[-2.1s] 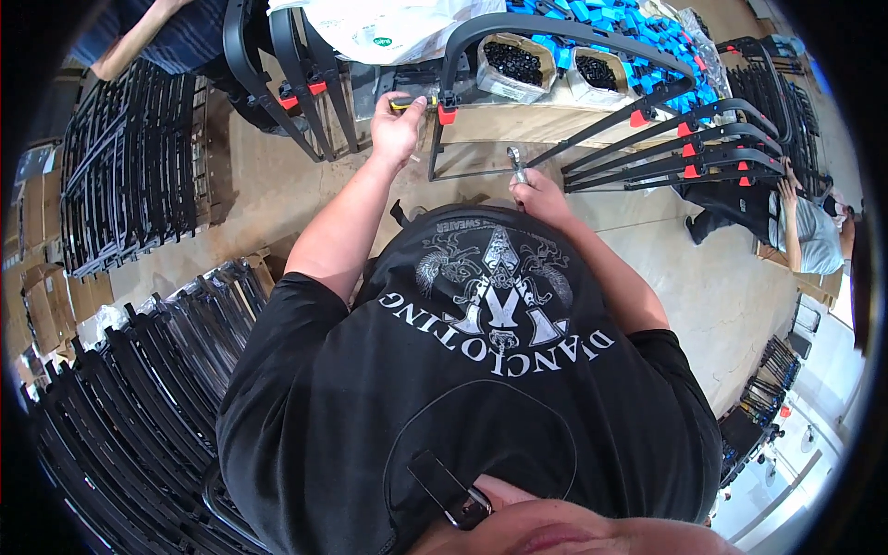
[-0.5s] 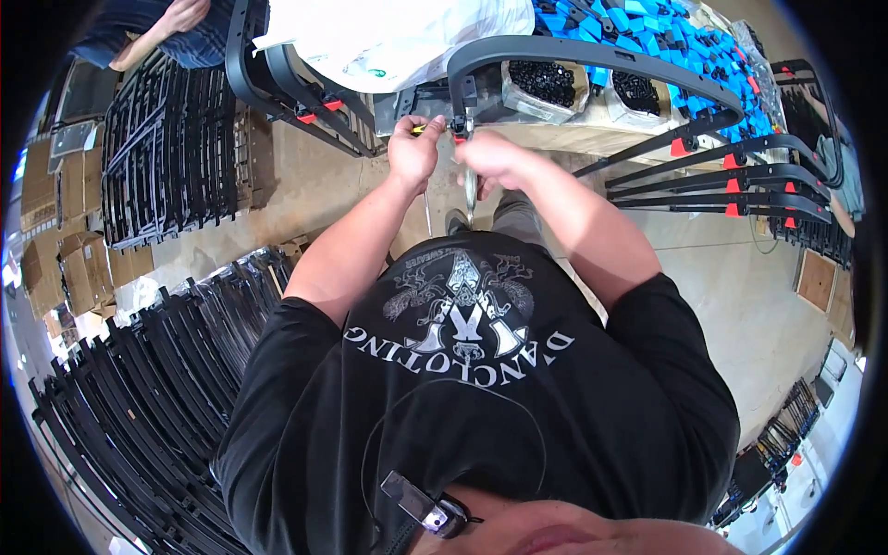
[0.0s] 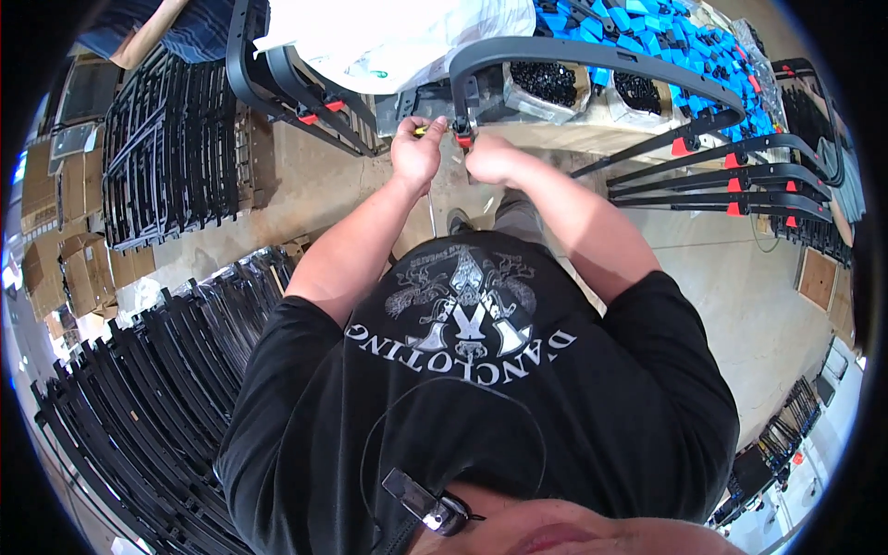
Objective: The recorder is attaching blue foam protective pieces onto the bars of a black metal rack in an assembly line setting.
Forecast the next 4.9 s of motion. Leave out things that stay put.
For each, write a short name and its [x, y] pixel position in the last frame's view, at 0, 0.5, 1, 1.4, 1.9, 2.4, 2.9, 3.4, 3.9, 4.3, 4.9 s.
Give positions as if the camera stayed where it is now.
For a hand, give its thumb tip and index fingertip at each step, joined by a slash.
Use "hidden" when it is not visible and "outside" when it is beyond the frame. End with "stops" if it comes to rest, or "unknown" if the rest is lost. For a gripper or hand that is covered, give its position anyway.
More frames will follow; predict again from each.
silver ratchet wrench: [473, 160] [480, 167] [482, 173] [478, 172] [476, 156] [478, 160] [479, 160] [481, 162] [482, 157] [581, 186] [653, 161]
yellow and black T-handle hex key: [420, 135] [425, 132] [420, 136] [421, 133] [420, 133] [421, 144] [421, 144] [421, 144] [422, 142] [392, 137] [671, 158]
left hand: [442, 119]/[433, 126] [442, 120]/[433, 125] [441, 122]/[432, 129] [443, 119]/[435, 126] [445, 118]/[436, 123] [455, 175]/[442, 172] [453, 173]/[443, 176] [452, 176]/[440, 172] [451, 158]/[439, 156] [424, 131]/[415, 140] [648, 161]/[641, 157]
right hand: [464, 157]/[464, 159] [474, 151]/[479, 153] [464, 162]/[465, 172] [464, 167]/[466, 170] [469, 165]/[480, 150] [460, 180]/[482, 165] [465, 183]/[486, 167] [465, 181]/[485, 159] [473, 167]/[484, 154] [564, 190]/[564, 189] [666, 150]/[643, 137]

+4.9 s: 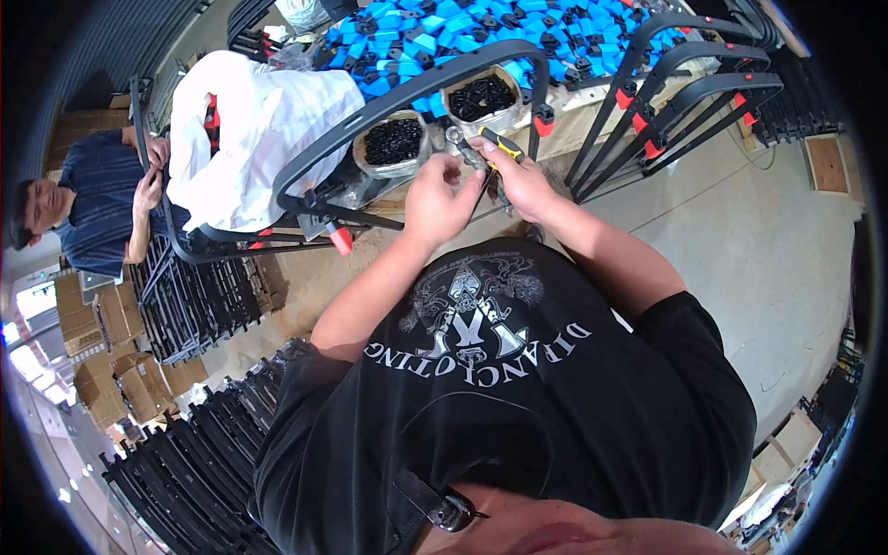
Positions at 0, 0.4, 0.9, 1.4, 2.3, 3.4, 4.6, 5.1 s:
silver ratchet wrench: [480, 165] [508, 163] [552, 148] [554, 159] [576, 148] [553, 150] [553, 151] [415, 152]
yellow and black T-handle hex key: [499, 150] [593, 122] [576, 104] [583, 106] [575, 105] [582, 99] [582, 109] [590, 99]
left hand: [468, 170]/[468, 169] [510, 148]/[498, 134] [545, 129]/[541, 126] [541, 155]/[525, 150] [556, 130]/[560, 137] [545, 151]/[531, 150] [549, 151]/[531, 147] [424, 164]/[409, 158]
right hand: [483, 148]/[463, 149] [567, 123]/[566, 122] [564, 97]/[555, 107] [562, 94]/[559, 115] [560, 93]/[557, 110] [545, 108]/[559, 116] [570, 146]/[581, 137] [559, 108]/[584, 95]

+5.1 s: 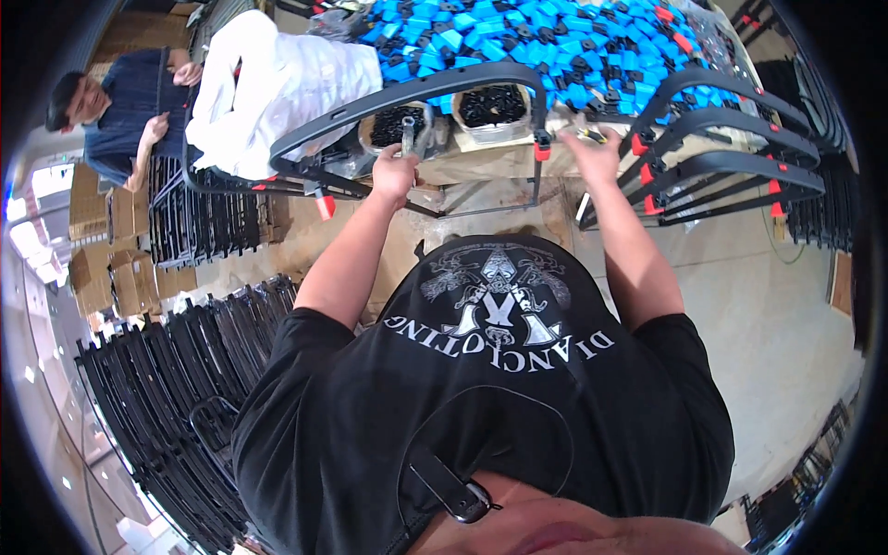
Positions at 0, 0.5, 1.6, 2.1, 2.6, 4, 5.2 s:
black U-shaped metal frame with red latches: [409, 92] [409, 92] [411, 108] [408, 129] [415, 113] [426, 116] [360, 122]
yellow and black T-handle hex key: [591, 139] [443, 157] [407, 125] stops
left hand: [417, 158]/[407, 148] [393, 214]/[391, 207] [340, 192]/[340, 197] [337, 191]/[336, 204] [355, 196]/[351, 198] [356, 192]/[348, 182] [338, 30]/[330, 30]
right hand: [565, 137]/[599, 130] [426, 154]/[425, 144] [539, 153]/[558, 159] [535, 155]/[545, 167] [535, 149]/[551, 161] [535, 158]/[543, 145] [418, 56]/[425, 55]

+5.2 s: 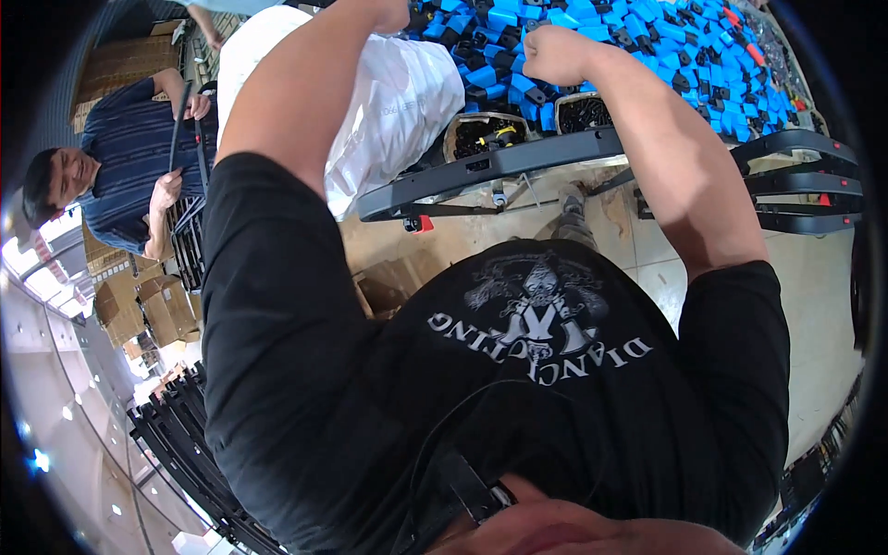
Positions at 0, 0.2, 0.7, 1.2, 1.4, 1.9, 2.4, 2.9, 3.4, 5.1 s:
left hand: [410, 19]/[399, 19] [403, 26]/[398, 26] [378, 26]/[374, 28] [378, 28]/[374, 29] [393, 37]/[384, 31] [400, 36]/[390, 33] [412, 38]/[397, 31] [413, 46]/[404, 38] [414, 39]/[407, 35] [415, 210]/[423, 198]
right hand: [540, 68]/[543, 64] [536, 79]/[541, 75] [536, 83]/[538, 76] [532, 87]/[537, 80] [539, 89]/[544, 83] [540, 95]/[543, 86] [533, 96]/[534, 87] [537, 95]/[537, 92] [541, 94]/[537, 90] [540, 80]/[549, 73]

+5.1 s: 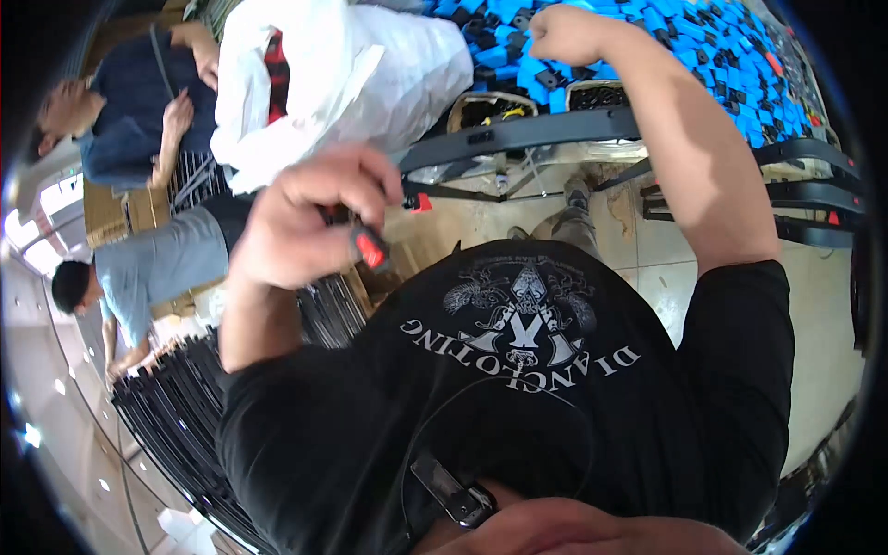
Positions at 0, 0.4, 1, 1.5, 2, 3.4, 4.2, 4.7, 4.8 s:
small red and black plastic button: [369, 247] [465, 183] [449, 148] [454, 159] [458, 163] [459, 132] [466, 129] [446, 125] [449, 116]
left hand: [382, 194]/[389, 180] [473, 194]/[473, 192] [439, 150]/[434, 147] [431, 158]/[406, 153] [467, 166]/[442, 154] [466, 150]/[461, 123] [458, 146]/[460, 127] [452, 145]/[450, 120] [452, 142]/[445, 120]
right hand: [527, 57]/[537, 50] [544, 49]/[555, 42] [535, 53]/[547, 51] [535, 50]/[549, 47] [536, 52]/[549, 48] [543, 48]/[551, 41] [543, 45]/[549, 37] [536, 42]/[543, 36] [535, 42]/[543, 36]

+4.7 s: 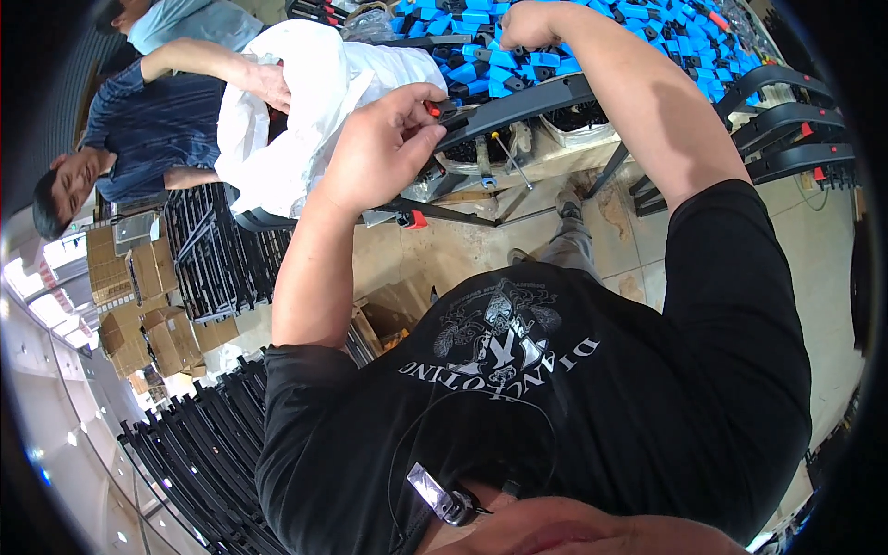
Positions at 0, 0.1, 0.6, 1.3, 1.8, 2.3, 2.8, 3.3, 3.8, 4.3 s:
black U-shaped metal frame with red latches: [486, 115] [486, 115] [486, 115] [486, 115] [486, 115] [495, 106] [483, 113] [495, 142] [563, 231] [688, 249]
small red and black plastic button: [436, 111] [437, 105] [452, 116] [456, 117] [456, 120] [456, 123] [455, 125] [469, 160] [584, 259] [737, 281]
left hand: [442, 127]/[439, 107] [442, 126]/[435, 111] [452, 129]/[450, 116] [454, 123]/[447, 108] [555, 119]/[518, 108] [565, 107]/[520, 106] [452, 113]/[454, 133] [454, 174]/[457, 153] [477, 255]/[462, 235] [668, 282]/[650, 288]
right hand: [507, 49]/[513, 44] [507, 49]/[513, 45] [507, 50]/[513, 44] [513, 52]/[514, 45] [502, 52]/[513, 47] [505, 48]/[511, 42] [507, 45]/[513, 39] [505, 76]/[518, 68] [654, 197]/[656, 189] [795, 271]/[786, 270]

